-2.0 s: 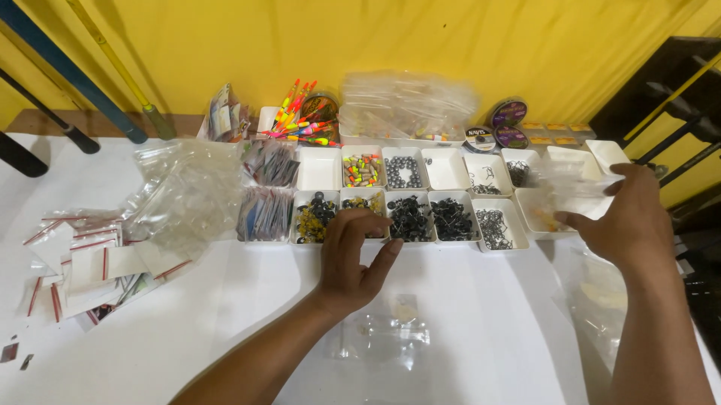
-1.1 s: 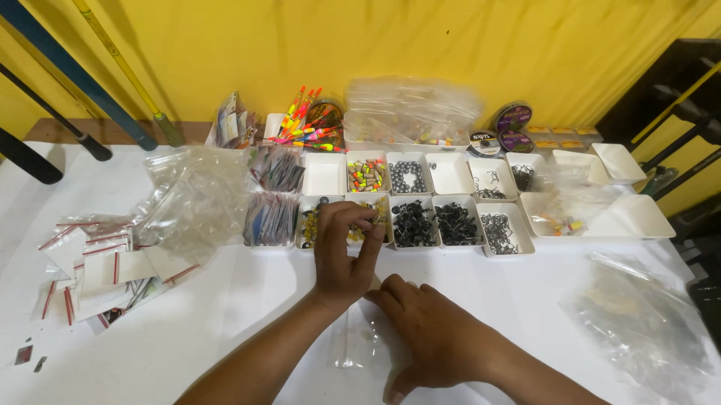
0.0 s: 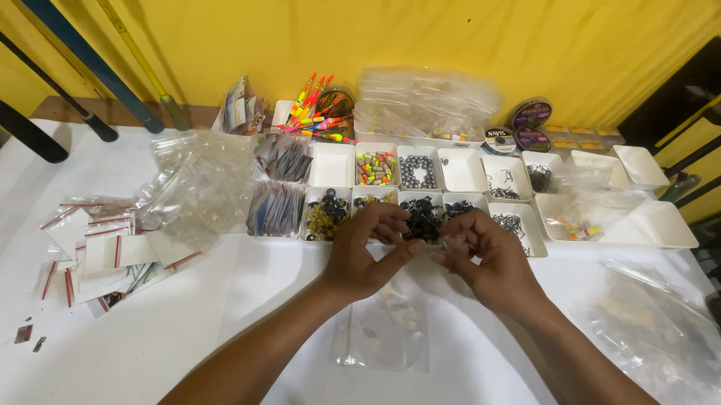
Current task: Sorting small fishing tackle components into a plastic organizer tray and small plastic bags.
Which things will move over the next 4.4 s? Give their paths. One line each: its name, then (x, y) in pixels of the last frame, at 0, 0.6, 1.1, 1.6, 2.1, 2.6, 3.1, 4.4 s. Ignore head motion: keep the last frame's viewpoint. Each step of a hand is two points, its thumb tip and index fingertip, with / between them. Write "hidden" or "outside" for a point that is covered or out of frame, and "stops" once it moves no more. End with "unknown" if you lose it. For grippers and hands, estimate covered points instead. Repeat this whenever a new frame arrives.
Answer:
small clear zip bag: (434, 250) (433, 228) (424, 258) (422, 274) (414, 270) (432, 275) (412, 265) (421, 269)
left hand: (417, 244)/(406, 214) (408, 230)/(407, 217) (447, 296)/(426, 208) (434, 284)/(434, 243) (422, 282)/(426, 245) (430, 288)/(440, 252) (421, 280)/(415, 230) (420, 271)/(426, 245)
right hand: (440, 256)/(443, 234) (452, 244)/(454, 214) (432, 257)/(439, 254) (435, 265)/(448, 277) (435, 261)/(437, 262) (438, 267)/(438, 256) (420, 287)/(417, 259) (429, 293)/(406, 286)

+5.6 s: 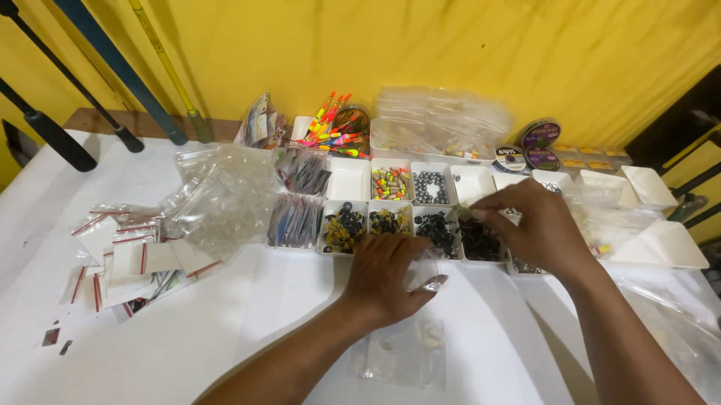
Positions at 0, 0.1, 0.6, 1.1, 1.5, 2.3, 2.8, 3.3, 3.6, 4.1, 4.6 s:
small clear zip bag: (424, 273) (422, 273) (420, 270) (418, 266) (414, 257) (417, 255) (414, 253) (413, 256) stops
small gray ball sinker: hidden hidden hidden (433, 191) (429, 242) hidden hidden hidden hidden hidden hidden
left hand: (440, 279)/(427, 248) (436, 279)/(430, 247) (439, 273)/(425, 246) (439, 270)/(424, 240) (424, 273)/(411, 231) (434, 263)/(413, 235) (431, 259)/(410, 230) (429, 263)/(413, 227) (430, 267)/(414, 231) (430, 263)/(417, 232) (433, 265)/(420, 233)
right hand: (476, 215)/(471, 210) (468, 205)/(464, 199) (441, 194)/(433, 198) (439, 190)/(439, 189) (439, 245)/(437, 243) (406, 190)/(392, 188) (394, 191)/(389, 192) (455, 215)/(449, 204) (436, 258)/(435, 250) (472, 220)/(468, 209) (525, 198)/(527, 197)

